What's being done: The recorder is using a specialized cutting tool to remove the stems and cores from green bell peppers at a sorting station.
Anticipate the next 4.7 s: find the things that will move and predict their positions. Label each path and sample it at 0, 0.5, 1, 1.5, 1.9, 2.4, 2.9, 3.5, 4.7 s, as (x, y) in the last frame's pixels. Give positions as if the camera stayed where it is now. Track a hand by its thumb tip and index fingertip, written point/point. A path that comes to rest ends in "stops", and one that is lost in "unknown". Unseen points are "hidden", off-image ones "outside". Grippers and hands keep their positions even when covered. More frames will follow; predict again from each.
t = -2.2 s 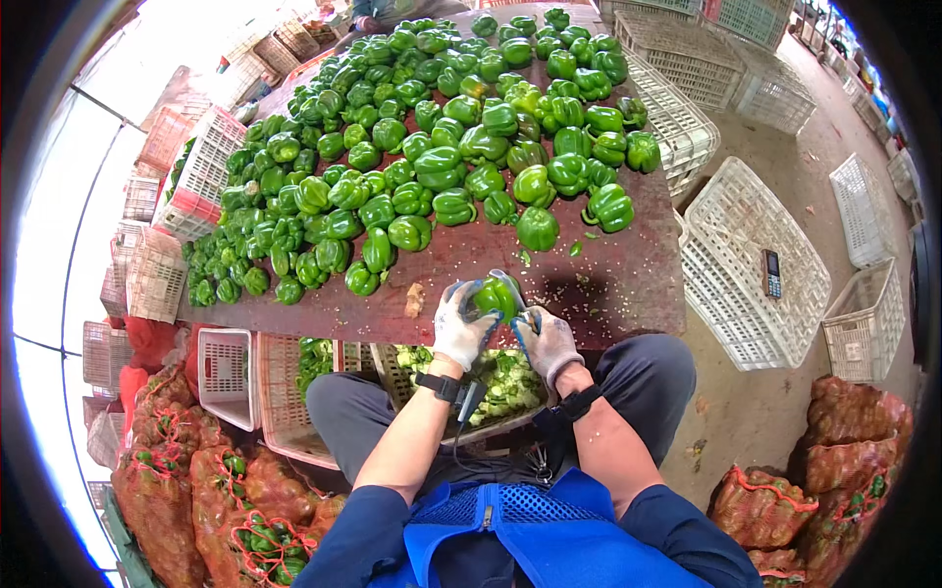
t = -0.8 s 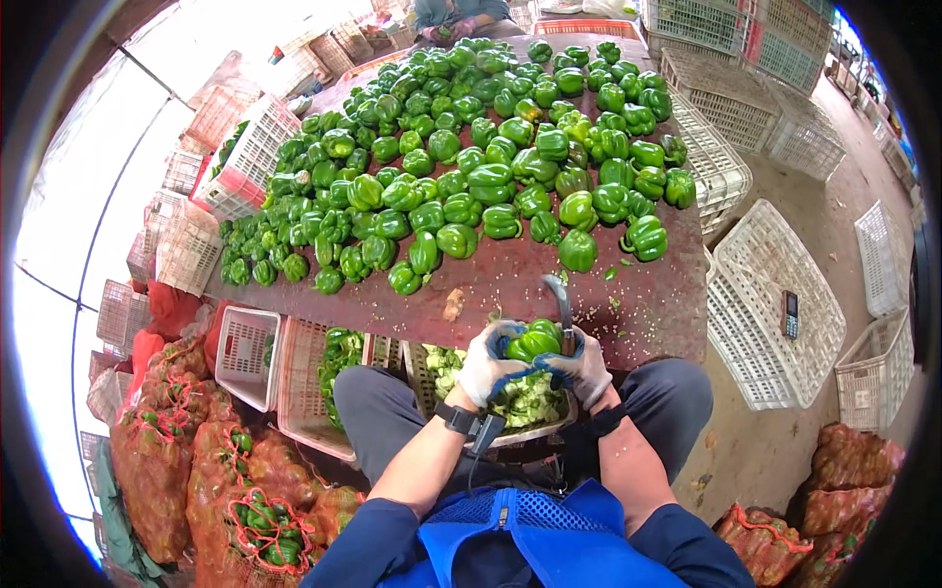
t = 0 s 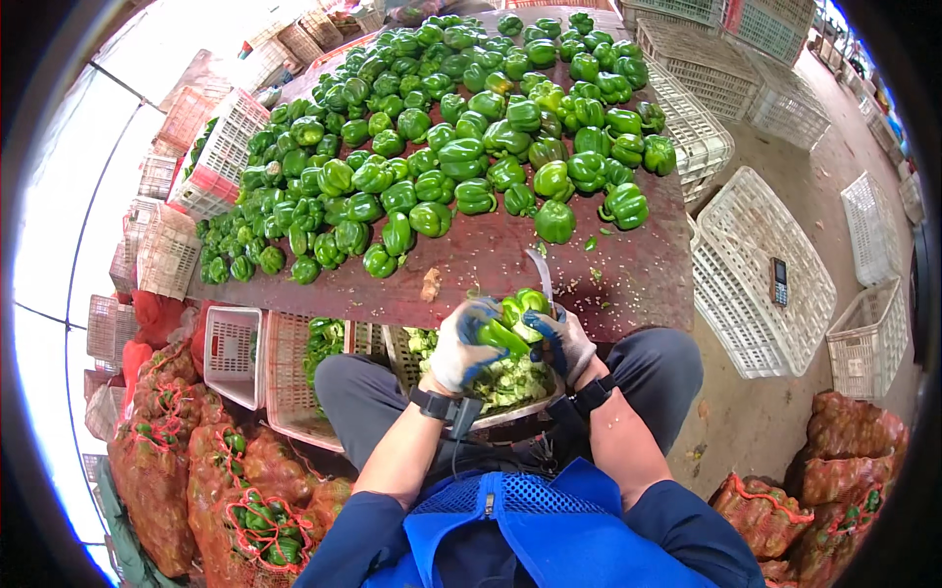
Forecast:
curved knife: (545, 282) (538, 286) (539, 286) (534, 291) (515, 288) (505, 324) (502, 345) (504, 325) (522, 300)
green bell pepper: (512, 323) (512, 328) (513, 324) (491, 334) (457, 323) (197, 343) hidden hidden hidden
light green bell pepper: (336, 178) (336, 178) (336, 178) (336, 178) (336, 178) (336, 178) (336, 178) (338, 182) (501, 299)
left hand: (503, 354)/(494, 321) (518, 352)/(511, 300) (509, 329)/(512, 306) (481, 328)/(495, 320) (441, 328)/(445, 313) (188, 364)/(200, 349) (336, 204)/(312, 189) (337, 189)/(324, 181) (506, 318)/(481, 282)
right hand: (529, 316)/(525, 307) (519, 335)/(525, 308) (530, 339)/(527, 307) (516, 342)/(514, 309) (508, 336)/(513, 317) (511, 356)/(511, 341) (508, 373)/(510, 355) (504, 356)/(506, 341) (520, 322)/(527, 301)

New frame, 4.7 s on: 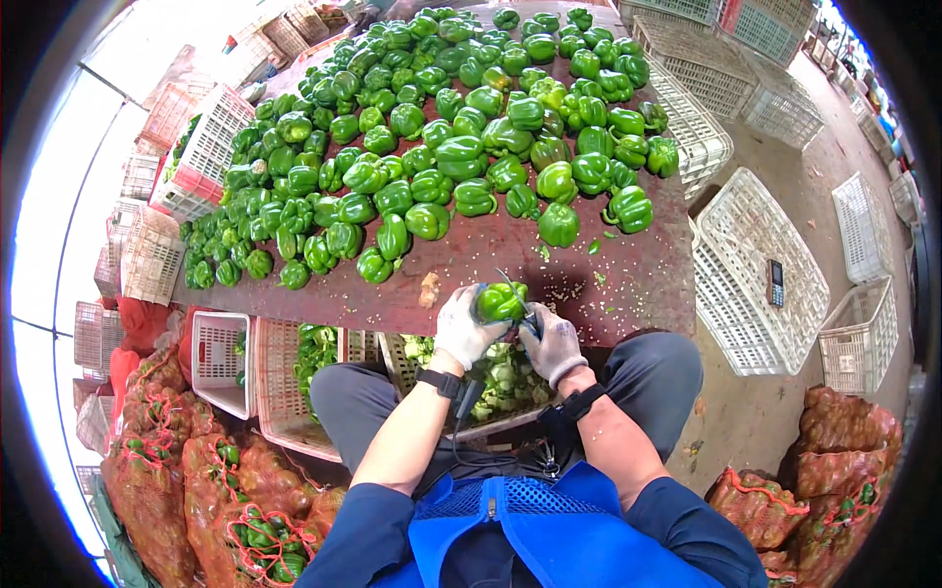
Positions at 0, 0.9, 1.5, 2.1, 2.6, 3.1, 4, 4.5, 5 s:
curved knife: (523, 304) (531, 295) (545, 281) (550, 284) (541, 286) (514, 305) (504, 326) (513, 311) (519, 294)
light green bell pepper: (500, 303) (505, 320) (504, 330) (519, 334) (502, 338) (499, 351) (287, 346) hidden hidden
elongated green bell pepper: (393, 237) (393, 237) (393, 237) (393, 237) (393, 237) (393, 237) (393, 237) (393, 229) (435, 263)
left hand: (506, 323)/(479, 286) (500, 329)/(500, 316) (492, 344)/(499, 326) (523, 364)/(501, 322) (488, 371)/(494, 324) (489, 349)/(493, 327) (283, 347)/(278, 336) (409, 239)/(381, 229) (437, 276)/(427, 267)
right hand: (521, 327)/(528, 305) (510, 343)/(520, 311) (529, 332)/(527, 312) (521, 324)/(525, 308) (529, 331)/(521, 316) (513, 365)/(515, 306) (512, 364)/(506, 337) (513, 338)/(519, 329) (517, 320)/(519, 313)

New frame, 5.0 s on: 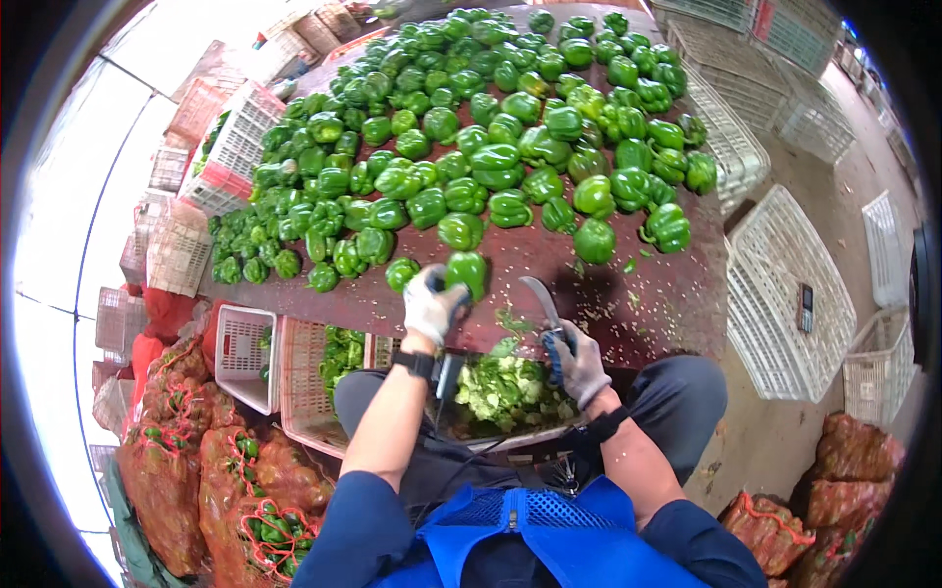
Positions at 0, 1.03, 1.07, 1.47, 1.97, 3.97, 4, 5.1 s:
curved knife: (549, 310) (552, 306) (554, 306) (576, 299) (556, 308) (547, 326) (549, 326) (552, 306)
elongated green bell pepper: (465, 275) (529, 328) (531, 328) (534, 338) (530, 349) hidden hidden hidden
large green bell pepper: (497, 165) (497, 165) (497, 165) (497, 165) (497, 165) (496, 155) (496, 155) (529, 308)
left hand: (467, 288)/(457, 278) (520, 348)/(515, 342) (522, 349)/(517, 341) (516, 355)/(511, 332) (526, 380)/(517, 355) (481, 183)/(495, 140) (482, 183)/(499, 140) (532, 333)/(505, 291)

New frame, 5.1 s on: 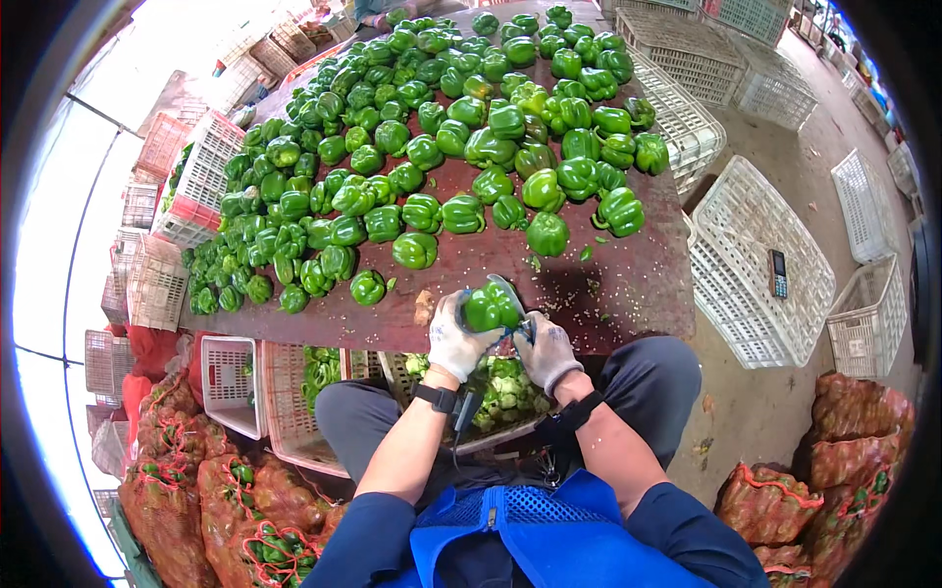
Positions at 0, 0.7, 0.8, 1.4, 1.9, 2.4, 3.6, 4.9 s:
curved knife: (515, 303) (510, 328) (514, 326) (545, 293) (537, 295) (525, 308) (514, 326) (515, 321)
large green bell pepper: (490, 307) (470, 302) (457, 300) (507, 333) (504, 333) (503, 357) (474, 376) (450, 366)
left hand: (498, 331)/(466, 293) (462, 302)/(450, 291) (446, 297)/(440, 288) (498, 344)/(491, 314) (502, 367)/(484, 317) (505, 378)/(496, 322) (469, 375)/(485, 339) (433, 358)/(460, 340)
right hand: (516, 335)/(526, 322) (510, 359)/(524, 350) (509, 358)/(524, 350) (517, 345)/(521, 311) (521, 329)/(518, 320) (513, 353)/(516, 331) (515, 374)/(501, 341) (503, 375)/(499, 357)

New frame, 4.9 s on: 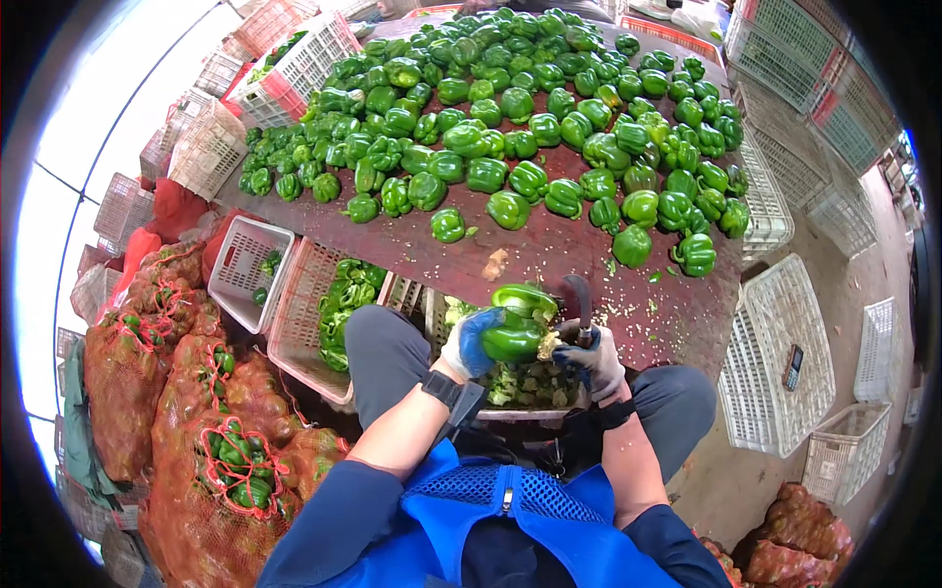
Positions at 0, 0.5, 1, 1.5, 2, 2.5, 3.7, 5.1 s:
curved knife: (583, 309) (559, 320) (578, 306) (581, 303) (577, 296) (563, 318) (607, 292) (587, 295)
large green bell pepper: (518, 323) (319, 274) hidden hidden hidden hidden hidden hidden
green bell pepper: (528, 181) (528, 181) (528, 181) (525, 184) (552, 288) (553, 285) (570, 320) (522, 320)
left hand: (496, 312)/(524, 306) (315, 271)/(306, 260) (511, 192)/(530, 161) (513, 191)/(518, 172) (540, 297)/(535, 268) (541, 295)/(530, 266) (556, 326)/(559, 311) (529, 326)/(524, 296)
right hand: (553, 353)/(554, 336) (548, 350)/(553, 343) (570, 331)/(569, 330) (571, 329)/(570, 326) (572, 318)/(571, 318) (556, 333)/(558, 338) (589, 329)/(581, 320) (563, 336)/(571, 322)

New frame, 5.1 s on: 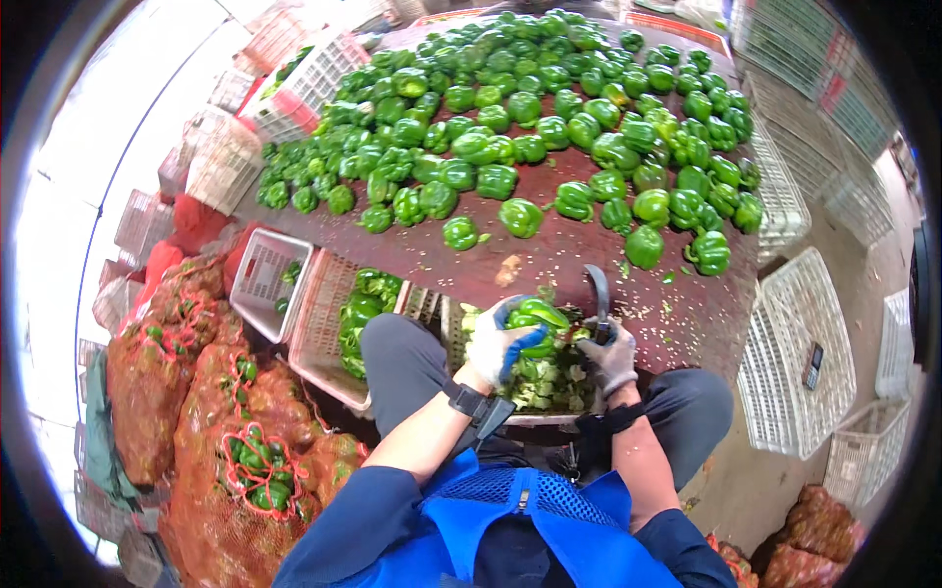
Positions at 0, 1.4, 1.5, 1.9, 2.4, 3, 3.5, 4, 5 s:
curved knife: (601, 298) (590, 300) (587, 300) (571, 320) (596, 309) (614, 294) (611, 300) (583, 305) (572, 297)
green bell pepper: (520, 218) (561, 286) (562, 292) (558, 288) (559, 294) (578, 320) (582, 331) (560, 334) (572, 327)
left hand: (541, 331)/(537, 302) (555, 304)/(545, 271) (558, 311)/(545, 276) (552, 300)/(540, 278) (547, 288)/(543, 292) (568, 331)/(569, 305) (573, 363)/(571, 314) (556, 349)/(558, 317) (570, 335)/(562, 303)
right hand: (578, 341)/(586, 326) (586, 320)/(590, 310) (581, 320)/(587, 309) (565, 335)/(572, 324) (577, 335)/(583, 328) (597, 327)/(590, 322) (585, 334)/(582, 326) (557, 357)/(567, 314) (566, 342)/(562, 312)

